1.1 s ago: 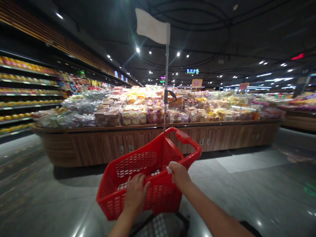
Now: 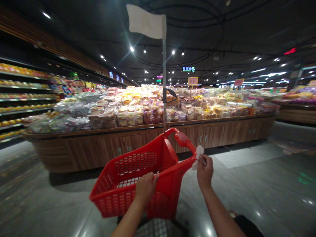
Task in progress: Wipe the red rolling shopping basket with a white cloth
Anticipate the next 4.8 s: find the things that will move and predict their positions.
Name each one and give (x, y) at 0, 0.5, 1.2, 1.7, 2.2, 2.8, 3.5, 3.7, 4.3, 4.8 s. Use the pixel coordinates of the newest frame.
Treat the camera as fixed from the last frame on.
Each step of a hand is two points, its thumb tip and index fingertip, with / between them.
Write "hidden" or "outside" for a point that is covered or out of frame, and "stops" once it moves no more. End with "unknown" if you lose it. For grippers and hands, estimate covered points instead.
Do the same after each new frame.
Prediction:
white cloth: (198, 155) (196, 158) (196, 156) (193, 173) (185, 159) (165, 176) (176, 165) (193, 168) (187, 162) (187, 168)
left hand: (156, 176)/(153, 180) (155, 177)/(152, 182) (152, 178)/(149, 183) (152, 178)/(148, 184) (151, 180)/(147, 184) (151, 178)/(148, 183) (148, 180)/(145, 185) (148, 182)/(145, 187) (149, 182)/(146, 187) (146, 181)/(144, 184)
right hand: (200, 160)/(200, 158) (199, 157)/(197, 155) (194, 150)/(196, 154) (201, 164)/(197, 166) (187, 155)/(190, 158) (171, 175)/(170, 178) (180, 167)/(176, 170) (184, 170)/(181, 174) (188, 162)/(190, 164) (192, 172)/(185, 169)

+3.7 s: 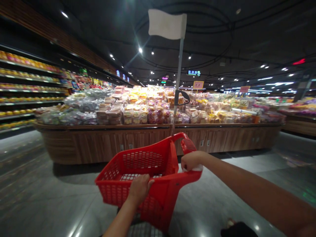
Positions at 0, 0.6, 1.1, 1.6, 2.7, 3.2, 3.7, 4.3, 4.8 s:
red rolling shopping basket: (147, 176) (148, 175) (148, 174) (152, 170) (154, 163) stops
white cloth: (197, 169) (191, 162) (191, 168) (186, 161) (175, 151) (176, 148) (172, 152) (167, 155) (168, 158)
left hand: (152, 179)/(148, 183) (153, 179)/(149, 183) (150, 177)/(147, 180) (145, 172)/(146, 167) (173, 171)/(169, 173) (171, 172)/(167, 172) (167, 175)/(163, 175) (165, 176)/(162, 176) (162, 179)/(160, 177)
right hand: (188, 170)/(184, 174) (192, 163)/(194, 164) (197, 172)/(190, 169) (194, 164)/(186, 156) (183, 156)/(175, 151) (184, 156)/(174, 151) (178, 159)/(172, 154) (170, 149)/(170, 154) (163, 150)/(168, 154)

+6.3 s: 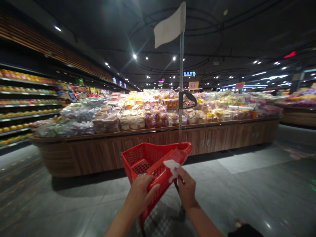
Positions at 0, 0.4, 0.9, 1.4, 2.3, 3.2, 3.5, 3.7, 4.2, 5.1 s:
white cloth: (172, 168) (182, 164) (174, 170) (166, 172) (176, 157) (162, 157) (165, 159) (170, 155) (189, 153) (187, 163)
left hand: (158, 184)/(156, 180) (157, 184)/(156, 180) (157, 186)/(156, 182) (153, 187)/(152, 183) (156, 177)/(146, 170) (151, 177)/(144, 170) (152, 177)/(144, 171) (152, 177)/(144, 171) (152, 174)/(144, 169) (146, 175)/(138, 166)
right hand: (181, 174)/(176, 167) (180, 179)/(178, 166) (179, 175)/(175, 169) (173, 175)/(171, 173) (179, 161)/(177, 161) (170, 157)/(163, 157) (174, 162)/(166, 165) (175, 161)/(168, 164) (191, 158)/(189, 152) (187, 169)/(186, 166)

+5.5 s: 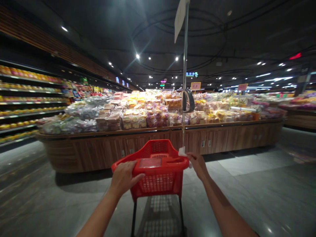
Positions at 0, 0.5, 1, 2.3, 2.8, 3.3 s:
white cloth: (184, 153) (170, 162) hidden (162, 167) (162, 164) (158, 172)
left hand: (143, 174)/(137, 163) (152, 177)/(150, 163) (158, 174)/(153, 161) (156, 169)/(156, 171) (154, 170)/(154, 174) (147, 176)/(147, 181)
right hand: (187, 155)/(185, 155) (175, 161)/(174, 165) (153, 153)/(155, 151) (156, 182)/(153, 181) (161, 173)/(159, 173) (158, 180)/(156, 181)

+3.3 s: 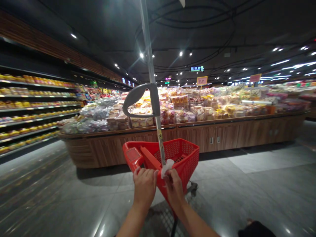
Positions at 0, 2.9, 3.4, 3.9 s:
red rolling shopping basket: (167, 166) (177, 174) (180, 177) (180, 177)
white cloth: (167, 168) hidden (151, 168) (156, 173)
left hand: (157, 172)/(157, 176) (144, 175)/(142, 178) (144, 174)/(143, 177) (146, 171)/(144, 174)

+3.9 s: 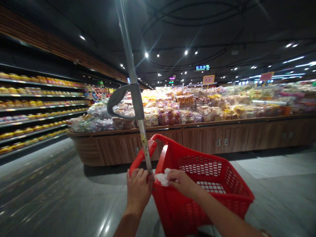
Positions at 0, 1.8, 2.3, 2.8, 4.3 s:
red rolling shopping basket: (190, 183) (211, 200) stops
white cloth: (164, 177) hidden hidden hidden (218, 222)
right hand: (169, 184)/(170, 188) (197, 181)/(200, 186) (189, 173)/(190, 178) (192, 174)/(188, 175) (233, 184)/(212, 194)

